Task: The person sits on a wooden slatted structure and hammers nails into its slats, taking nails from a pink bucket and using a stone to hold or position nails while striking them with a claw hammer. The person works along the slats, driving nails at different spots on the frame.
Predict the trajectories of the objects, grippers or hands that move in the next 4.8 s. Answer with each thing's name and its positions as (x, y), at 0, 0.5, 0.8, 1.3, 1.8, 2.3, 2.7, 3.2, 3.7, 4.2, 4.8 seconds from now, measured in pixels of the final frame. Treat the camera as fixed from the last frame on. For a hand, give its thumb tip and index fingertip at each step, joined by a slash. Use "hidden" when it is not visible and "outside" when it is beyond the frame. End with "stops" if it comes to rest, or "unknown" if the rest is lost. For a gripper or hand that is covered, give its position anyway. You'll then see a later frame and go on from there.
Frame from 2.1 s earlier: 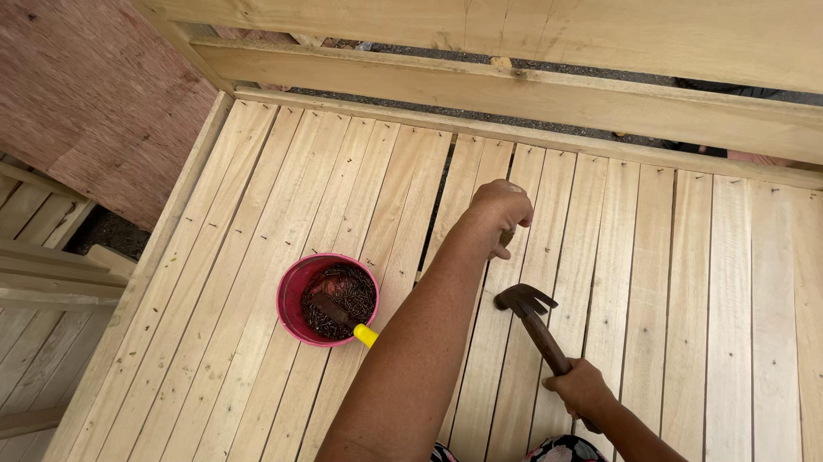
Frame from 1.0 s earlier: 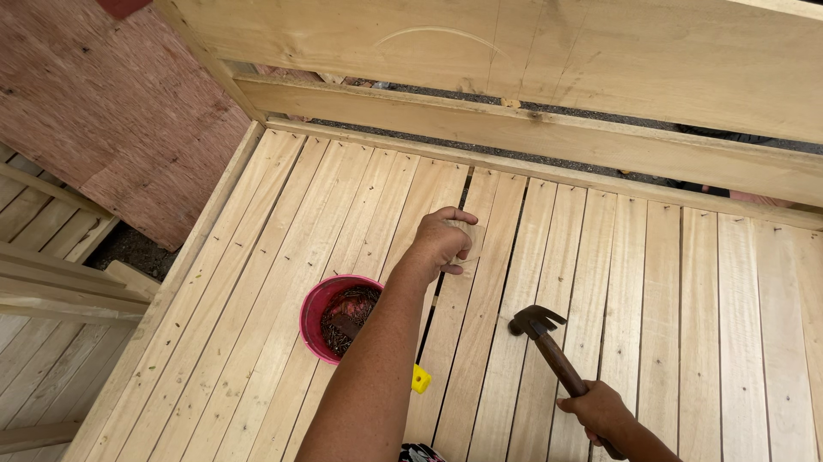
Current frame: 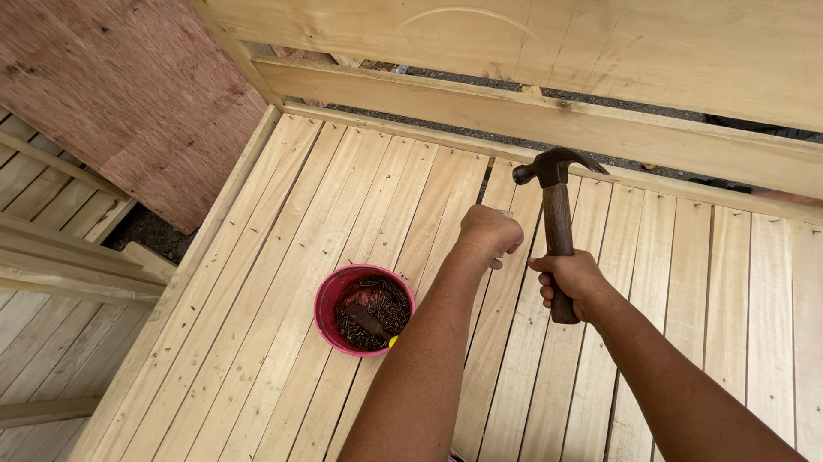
claw hammer with wooden handle: (557, 216) (562, 259) (537, 330) (584, 262) (574, 282) (540, 353) (544, 336) (538, 312) (545, 302) (539, 287) (520, 292)
wooden wedge block: (507, 217) (510, 217) (511, 213) (509, 231) (502, 233) (510, 232) (497, 239) (498, 254) (533, 240) (462, 222) (411, 232)
left hand: (512, 249)/(507, 231) (515, 246)/(511, 234) (511, 244)/(504, 227) (484, 181)/(522, 201) (492, 188)/(517, 213) (524, 190)/(515, 210) (516, 239)/(517, 213) (514, 243)/(517, 221) (541, 261)/(538, 232) (472, 216)/(480, 192) (413, 245)/(429, 213)
right hand: (533, 265)/(542, 270) (545, 309)/(558, 313) (551, 378)/(557, 370) (559, 318)/(574, 331) (548, 326)/(563, 343) (549, 390)/(559, 395) (543, 377)/(557, 388) (529, 352)/(544, 360) (526, 328)/(541, 339) (523, 323)/(539, 332) (507, 327)/(523, 336)

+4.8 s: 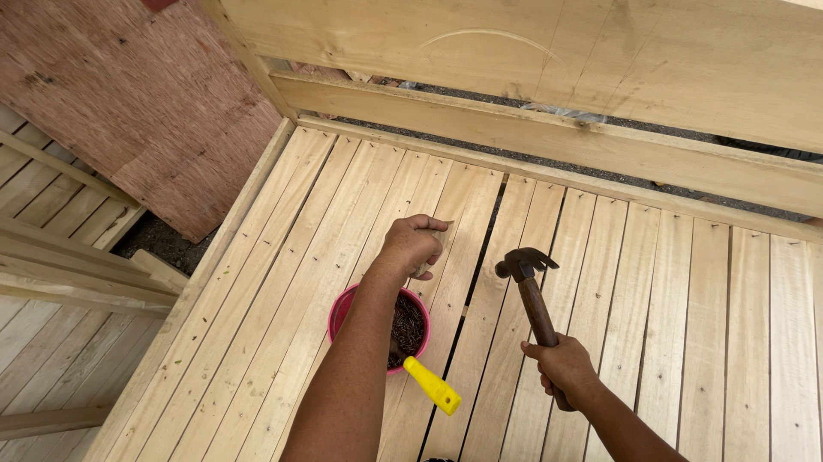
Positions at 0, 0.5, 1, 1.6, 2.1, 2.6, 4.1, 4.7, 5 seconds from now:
claw hammer with wooden handle: (536, 311) (531, 310) (517, 284) (507, 266) (530, 272) (521, 287) (624, 268) (633, 282) (589, 253)
wooden wedge block: (431, 250) (436, 248) (438, 240) (484, 255) (533, 283) (533, 283) (533, 283) (530, 280) (492, 257)
pink bucket of nails: (390, 327) (390, 327) (390, 327) (390, 327) (390, 327) (382, 326) (605, 261) (618, 260) (618, 260)
yellow-handled chisel: (410, 364) (410, 364) (410, 364) (410, 364) (410, 364) (412, 363) (670, 208) (647, 224) (647, 224)
left hand: (431, 263)/(446, 230) (432, 263)/(447, 231) (443, 200)/(451, 215) (463, 271)/(483, 229) (454, 308)/(458, 270) (375, 308)/(353, 288) (575, 319)/(558, 274) (552, 328)/(564, 300) (520, 300)/(529, 261)
right hand: (523, 347)/(539, 356) (520, 350)/(535, 358) (504, 327)/(521, 339) (494, 311)/(513, 323) (514, 316)/(529, 330) (506, 327)/(523, 338) (598, 307)/(614, 324) (618, 324)/(638, 337) (565, 294)/(582, 310)

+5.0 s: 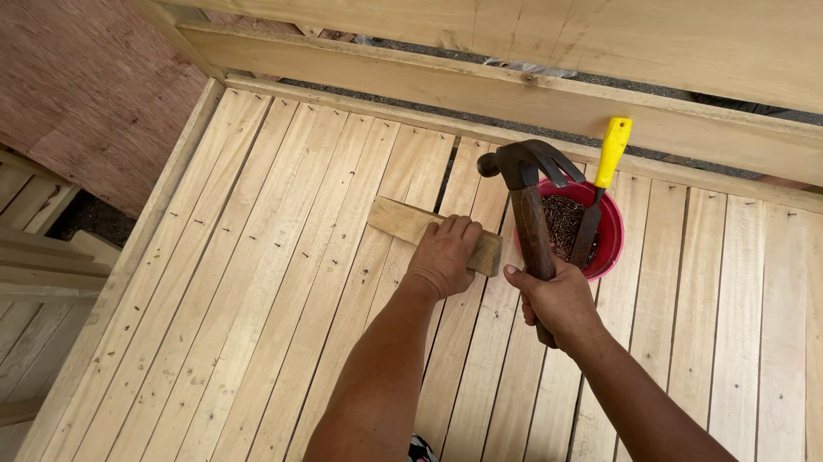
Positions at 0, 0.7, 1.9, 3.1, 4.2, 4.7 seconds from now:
claw hammer with wooden handle: (531, 225) (443, 278) (434, 269) (439, 252) (440, 256) (428, 273)
wooden wedge block: (428, 234) (346, 153) (336, 148) (345, 122) (304, 146) (290, 171)
left hand: (468, 274)/(477, 233) (384, 188)/(368, 130) (381, 194)/(384, 138) (390, 172)/(393, 117) (353, 171)/(332, 133) (341, 201)/(325, 154)
right hand: (507, 270)/(523, 286) (433, 313)/(450, 319) (416, 304)/(425, 314) (426, 288)/(434, 295) (432, 295)/(444, 302) (410, 307)/(417, 316)

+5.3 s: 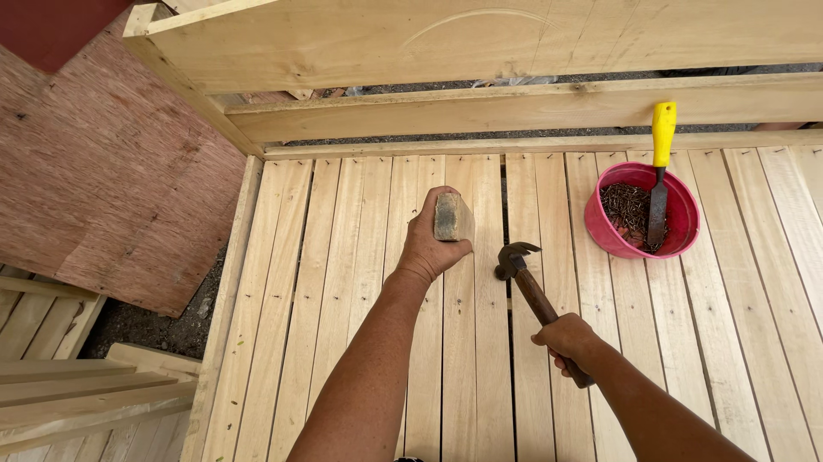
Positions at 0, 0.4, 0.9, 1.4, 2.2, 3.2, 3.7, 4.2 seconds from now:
claw hammer with wooden handle: (536, 300) (534, 271) (548, 210) (553, 219) (527, 260) (538, 267) (536, 266) (541, 275)
wooden wedge block: (453, 218) (458, 209) (470, 196) (471, 208) (472, 235) (481, 230) stops
left hand: (471, 247)/(459, 195) (472, 242)/(461, 186) (486, 228)/(471, 175) (489, 238)/(476, 187) (490, 251)/(474, 198) (497, 247)/(482, 199) (498, 250)/(486, 202) (504, 248)/(485, 203)
right hand: (535, 340)/(549, 346) (527, 311)/(544, 319) (533, 269)/(557, 279) (542, 288)/(565, 292) (540, 315)/(555, 312) (547, 317)/(561, 319) (543, 315)/(556, 316) (542, 322)/(562, 332)

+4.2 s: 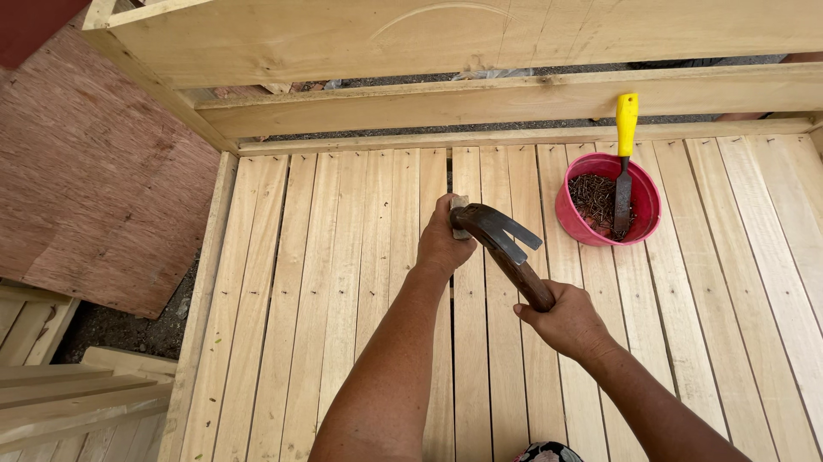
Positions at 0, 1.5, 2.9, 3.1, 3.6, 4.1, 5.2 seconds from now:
claw hammer with wooden handle: (512, 263) (555, 281) (535, 304) (528, 309) (529, 310) (532, 313) (510, 324)
left hand: (477, 239)/(459, 195) (485, 228)/(447, 200) (472, 228)/(445, 198) stops
right hand: (513, 309)/(532, 317) (544, 327)/(557, 339) (533, 347)/(548, 358) (520, 347)/(538, 355) (518, 347)/(535, 354) (516, 347)/(530, 354) (521, 363)/(530, 364)

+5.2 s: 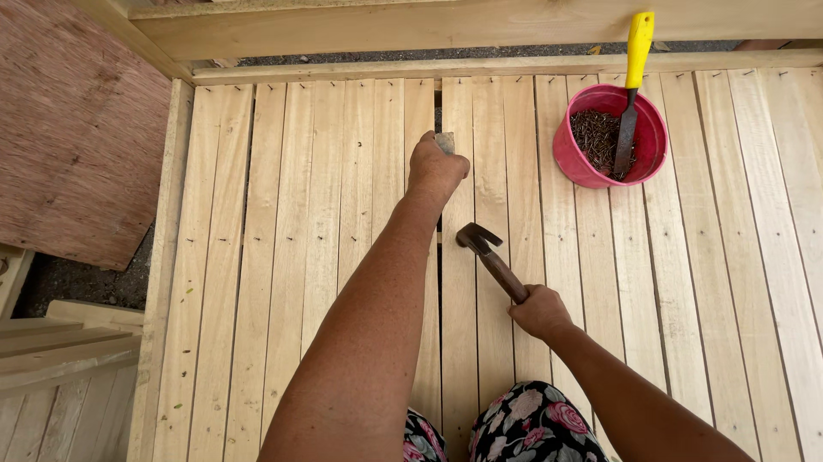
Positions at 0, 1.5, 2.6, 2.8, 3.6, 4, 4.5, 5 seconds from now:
claw hammer with wooden handle: (498, 269) (488, 262) (478, 259) (476, 258) (460, 199) (465, 188) (453, 178) (449, 191)
wooden wedge block: (445, 144) (465, 190) (378, 211) (383, 207) (390, 168) (408, 135) (397, 147) (402, 147)
left hand: (460, 173)/(427, 137) (471, 157)/(460, 172) (383, 205)/(390, 212) (390, 202)/(394, 211) (399, 133)/(390, 143) (424, 171)/(403, 108) (418, 170)/(402, 112) (421, 175)/(408, 116)
right hand: (508, 308)/(517, 308) (479, 299)/(491, 301) (465, 297)/(478, 304) (463, 296)/(476, 304) (451, 252)/(466, 253) (460, 244)/(476, 239) (461, 240)/(475, 229) (459, 243)/(473, 226)

